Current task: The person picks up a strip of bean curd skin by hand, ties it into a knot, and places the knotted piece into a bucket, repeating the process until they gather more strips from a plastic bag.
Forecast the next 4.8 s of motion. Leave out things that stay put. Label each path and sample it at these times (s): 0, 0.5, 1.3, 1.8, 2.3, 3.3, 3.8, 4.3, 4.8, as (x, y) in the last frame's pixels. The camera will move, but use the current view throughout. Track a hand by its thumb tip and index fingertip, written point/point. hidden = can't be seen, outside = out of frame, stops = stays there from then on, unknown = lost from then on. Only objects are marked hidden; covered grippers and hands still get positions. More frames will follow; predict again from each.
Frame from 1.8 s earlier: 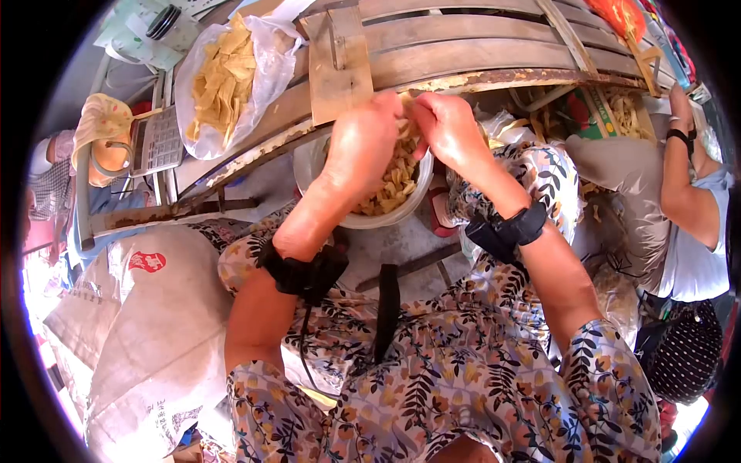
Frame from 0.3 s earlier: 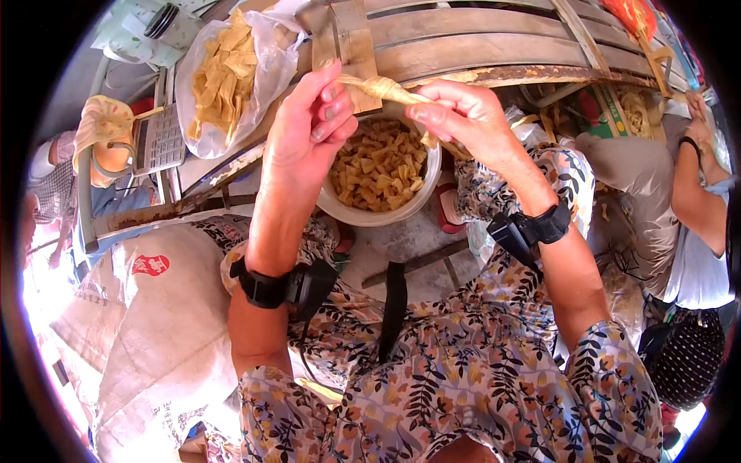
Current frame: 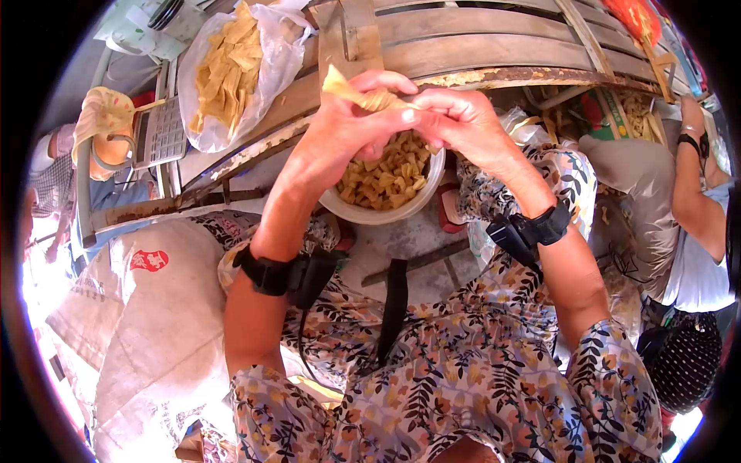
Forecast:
long bean curd skin strip: (376, 101) (368, 51) (413, 46) (432, 84) (415, 124) (399, 89) (401, 102) (366, 24) (427, 63)
left hand: (403, 105)/(403, 105) (315, 42)/(307, 49) (376, 95)/(375, 133) (434, 124)/(441, 113) (392, 106)/(401, 96) (325, 63)/(333, 88) (383, 82)/(389, 83) (313, 24)/(317, 34) (343, 57)/(332, 82)
right hand: (412, 116)/(408, 126) (401, 56)/(402, 71) (412, 52)/(407, 61) (428, 83)/(429, 97) (420, 107)/(414, 114) (430, 100)/(423, 104) (421, 109)/(415, 115) (366, 23)/(374, 31) (403, 26)/(407, 39)

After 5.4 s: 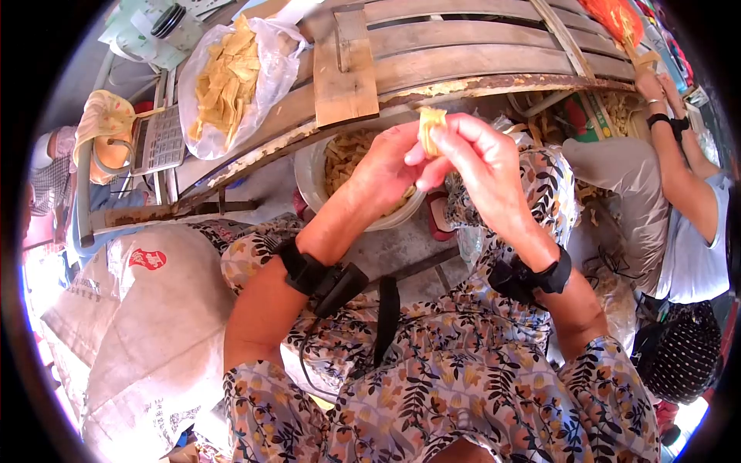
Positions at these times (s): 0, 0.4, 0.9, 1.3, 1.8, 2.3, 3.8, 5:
long bean curd skin strip: (431, 130) (421, 117) (410, 133) (405, 121) (402, 114) (398, 104) (353, 136) (385, 118)
left hand: (418, 121)/(436, 140) (423, 150)/(425, 149) (396, 121)/(404, 111) (405, 125)/(405, 111) (409, 125)/(402, 122) (360, 84)/(365, 109) (345, 92)/(354, 104) (357, 108)/(382, 86)
right hand: (440, 126)/(424, 135) (426, 115)/(430, 128) (413, 122)/(406, 129) (419, 112)/(406, 118) (409, 109)/(406, 121) (421, 120)/(413, 123) (386, 148)/(346, 124) (389, 109)/(384, 134)

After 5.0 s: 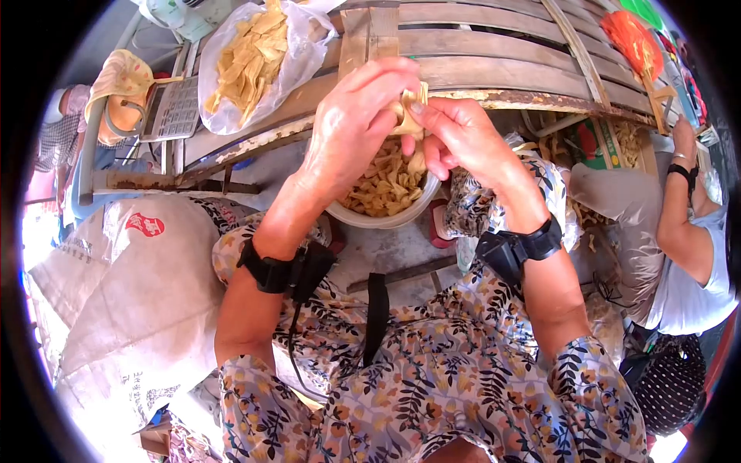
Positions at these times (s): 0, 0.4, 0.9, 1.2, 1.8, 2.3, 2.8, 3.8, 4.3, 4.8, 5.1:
long bean curd skin strip: (410, 116) (405, 124) (404, 117) (401, 119) (409, 114) (410, 109) (410, 193) (442, 268) (381, 24) (412, 43) (421, 108)
bean curd skin knot: hidden hidden hidden hidden hidden hidden hidden hidden hidden (354, 48) (361, 101)
left hand: (383, 101)/(412, 84) (392, 118)/(397, 107) (393, 118)/(398, 106) (385, 112)/(387, 100) (396, 91)/(397, 109) (384, 81)/(370, 103) (400, 183)/(391, 175) (414, 263)/(410, 259) (351, 27)/(349, 28) (344, 42)/(354, 60) (351, 87)/(378, 99)
right hand: (414, 107)/(406, 131) (407, 121)/(415, 117) (412, 119)/(406, 112) (420, 116)/(403, 110) (405, 129)/(408, 117) (432, 129)/(421, 130) (422, 184)/(422, 180) (467, 278)/(465, 284) (399, 22)/(396, 30) (417, 40)/(413, 51) (430, 90)/(415, 100)

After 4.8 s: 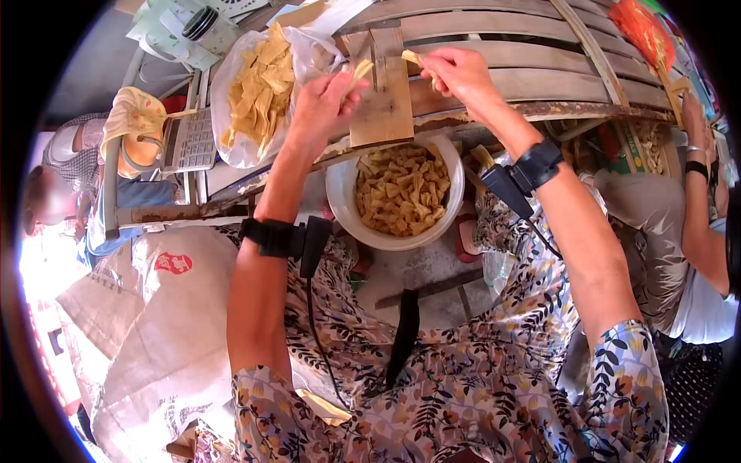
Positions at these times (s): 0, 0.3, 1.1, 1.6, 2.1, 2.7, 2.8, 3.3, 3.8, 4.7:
long bean curd skin strip: (419, 61) (434, 134) (413, 177) (440, 203) (445, 203) (435, 190) (437, 188) (448, 177) (459, 182) (457, 172)
bean curd skin knot: (360, 74) (373, 132) (374, 146) (401, 184) (404, 193) (407, 204) (409, 196) (419, 150) (425, 152) (435, 154)
left hand: (349, 69)/(362, 85) (360, 120)/(390, 128) (385, 152)/(400, 140) (413, 192)/(414, 188) (409, 174)/(417, 189) (406, 169)/(424, 194) (409, 176)/(420, 182) (414, 128)/(415, 134) (440, 157)/(436, 149) (425, 131)/(433, 126)
right hand: (424, 59)/(422, 70) (441, 115)/(427, 125) (408, 159)/(399, 174) (424, 182)/(419, 197) (427, 173)/(436, 199) (418, 194)/(428, 212) (417, 174)/(426, 200) (447, 126)/(453, 163) (434, 136)/(447, 166) (447, 135)/(453, 154)

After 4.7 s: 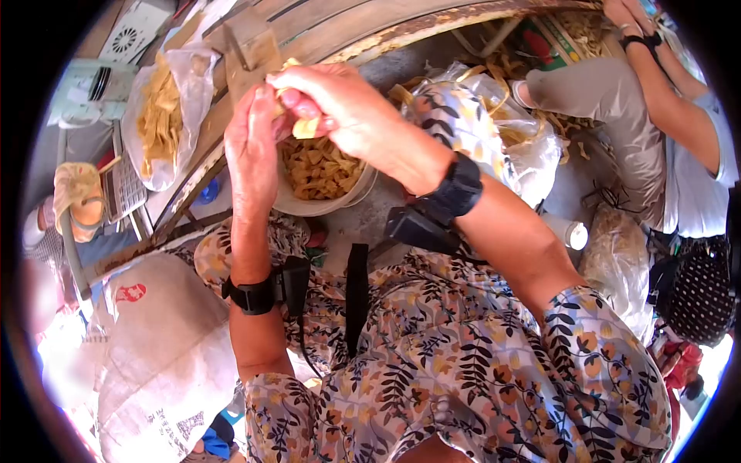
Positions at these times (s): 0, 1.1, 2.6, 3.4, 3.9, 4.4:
bunch of bean curd skin strips: (492, 106) (452, 119) (462, 146) (459, 127) (497, 43) (472, 51)
left hand: (262, 90)/(280, 81) (298, 153)/(299, 150) (296, 173)/(300, 165) (312, 164)/(315, 158) (448, 49)/(436, 6) (316, 16)/(337, 30)
right hand: (277, 84)/(288, 98) (433, 150)/(446, 132) (487, 200)/(474, 190) (466, 113)/(467, 124) unknown

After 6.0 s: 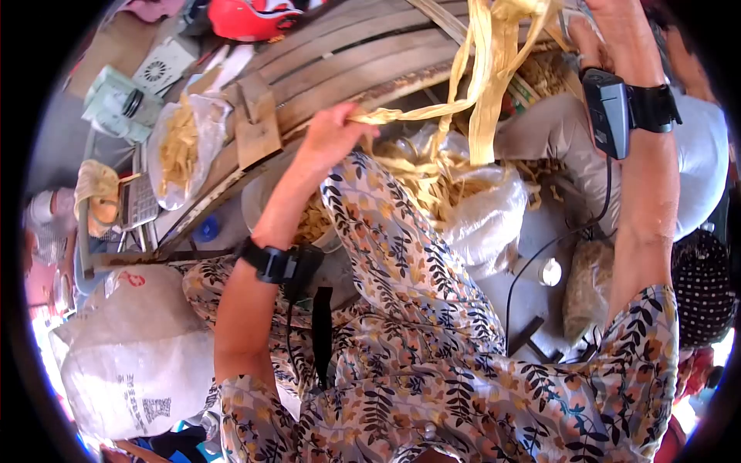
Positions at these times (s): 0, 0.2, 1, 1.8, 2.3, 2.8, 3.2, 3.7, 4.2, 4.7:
bunch of bean curd skin strips: (492, 58) (465, 40) (448, 115) (424, 104) (400, 79) (382, 96) (385, 85) (373, 142) (376, 184) (356, 220)
left hand: (365, 123)/(367, 121) (412, 118)/(396, 99) outside/(381, 5) (427, 66)/(425, 60) (407, 122)/(411, 115) (385, 89)/(383, 94) (321, 69)/(319, 70) (380, 207)/(376, 216) (323, 217)/(319, 214) (318, 198)/(313, 192)

